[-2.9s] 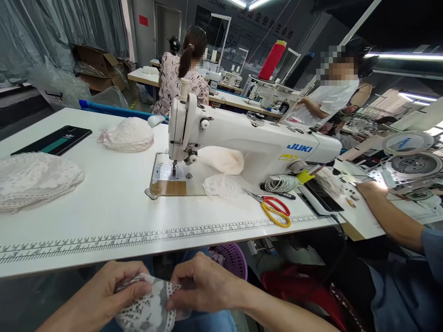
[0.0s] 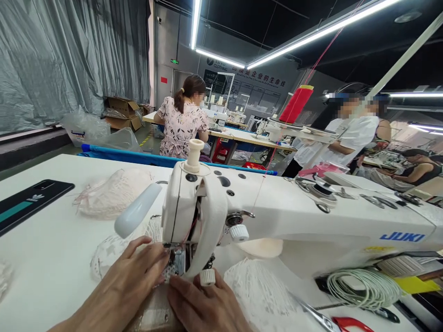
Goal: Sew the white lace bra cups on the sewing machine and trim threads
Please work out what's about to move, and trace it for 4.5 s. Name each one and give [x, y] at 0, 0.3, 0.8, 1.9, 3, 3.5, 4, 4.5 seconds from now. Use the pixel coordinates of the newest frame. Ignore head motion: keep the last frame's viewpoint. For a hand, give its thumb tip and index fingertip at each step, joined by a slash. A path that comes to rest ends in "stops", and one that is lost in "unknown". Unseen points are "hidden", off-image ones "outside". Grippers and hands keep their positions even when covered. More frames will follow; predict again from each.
white openwork lace piece: [260, 293] [260, 293] [260, 293] [245, 286] [256, 301] stops
left hand: [162, 267]/[172, 269] [162, 286]/[173, 284] [159, 280]/[170, 285] unknown
right hand: [179, 295]/[173, 294] [179, 291]/[171, 300] [171, 313]/[170, 297] [217, 312]/[231, 304] unknown

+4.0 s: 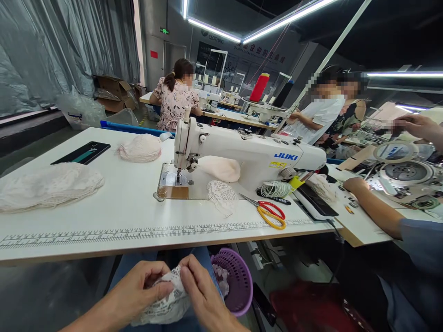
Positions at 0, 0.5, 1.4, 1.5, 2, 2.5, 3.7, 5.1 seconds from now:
white lace bra cup: [165, 299] [164, 289] [176, 201] [175, 198] [175, 197] [174, 198] [178, 192] [178, 183]
left hand: [179, 284]/[165, 292] [171, 275]/[159, 282] [172, 186]/[172, 188] [169, 183]/[171, 190] [170, 184]/[169, 191] [169, 185]/[171, 190] [174, 183]/[177, 186] [172, 186]/[179, 194]
right hand: [182, 270]/[180, 282] [179, 302]/[180, 280] [178, 189]/[181, 184] [182, 185]/[182, 187] [180, 186]/[181, 185] [181, 186]/[179, 191] [181, 191]/[184, 185] [187, 187]/[184, 194]

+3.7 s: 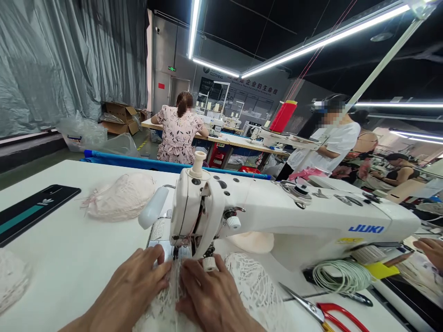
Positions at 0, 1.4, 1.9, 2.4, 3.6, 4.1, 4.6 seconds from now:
white lace bra cup: [168, 300] [170, 287] [170, 283] [163, 246] [162, 233] [113, 322] hidden
left hand: [162, 272]/[168, 277] [153, 315]/[169, 316] [158, 317]/[172, 315] [167, 280]/[176, 280] [158, 256]/[171, 260] unknown
right hand: [175, 293]/[181, 278] [187, 308]/[179, 324] [171, 327]/[179, 330] outside/[178, 273] [170, 323]/[182, 273] outside outside

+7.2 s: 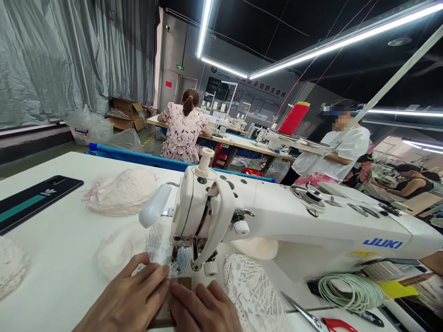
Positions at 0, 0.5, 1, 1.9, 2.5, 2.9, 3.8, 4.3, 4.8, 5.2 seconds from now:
white lace bra cup: [132, 249] [133, 248] [131, 237] hidden hidden hidden hidden hidden hidden hidden
left hand: [164, 285]/[171, 288] [161, 287]/[174, 286] [163, 275]/[174, 271] unknown
right hand: [175, 311]/[175, 300] [176, 319]/[174, 295] [167, 323]/[174, 288] unknown

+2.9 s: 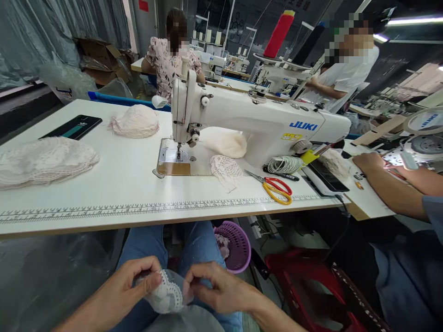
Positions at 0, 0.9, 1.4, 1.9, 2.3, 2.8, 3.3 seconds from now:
white lace bra cup: [165, 291] [169, 281] [165, 276] [173, 274] [173, 276] [173, 280] [158, 257]
left hand: [166, 272]/[155, 292] [175, 277]/[173, 287] [166, 258]/[159, 278] [172, 256]/[159, 280] [168, 255]/[153, 280] [179, 269]/[165, 286] [164, 240]/[158, 257]
right hand: [190, 293]/[181, 300] [177, 288]/[187, 289] [177, 298]/[182, 286] [188, 299]/[184, 288] [184, 282]/[184, 286] [175, 282]/[188, 282] [167, 256]/[180, 260]

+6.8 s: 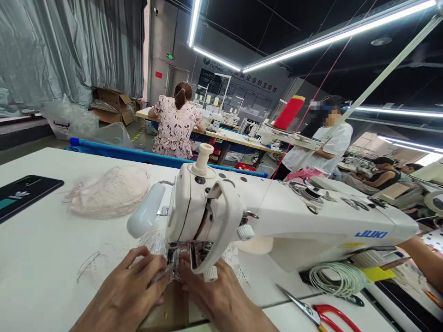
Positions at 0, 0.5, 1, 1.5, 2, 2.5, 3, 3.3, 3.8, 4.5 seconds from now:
white openwork lace piece: [225, 266] [228, 269] [229, 275] [231, 274] [232, 277] [233, 278] [233, 278] [233, 277] [233, 277] [231, 273]
right hand: [184, 279]/[180, 280] [180, 283]/[177, 275] [180, 288]/[177, 277] [180, 287]/[178, 281] [179, 291]/[177, 285] [179, 290]/[179, 287] [176, 290]/[180, 290] [177, 291]/[181, 293] [177, 290]/[182, 293] [175, 289]/[185, 296]

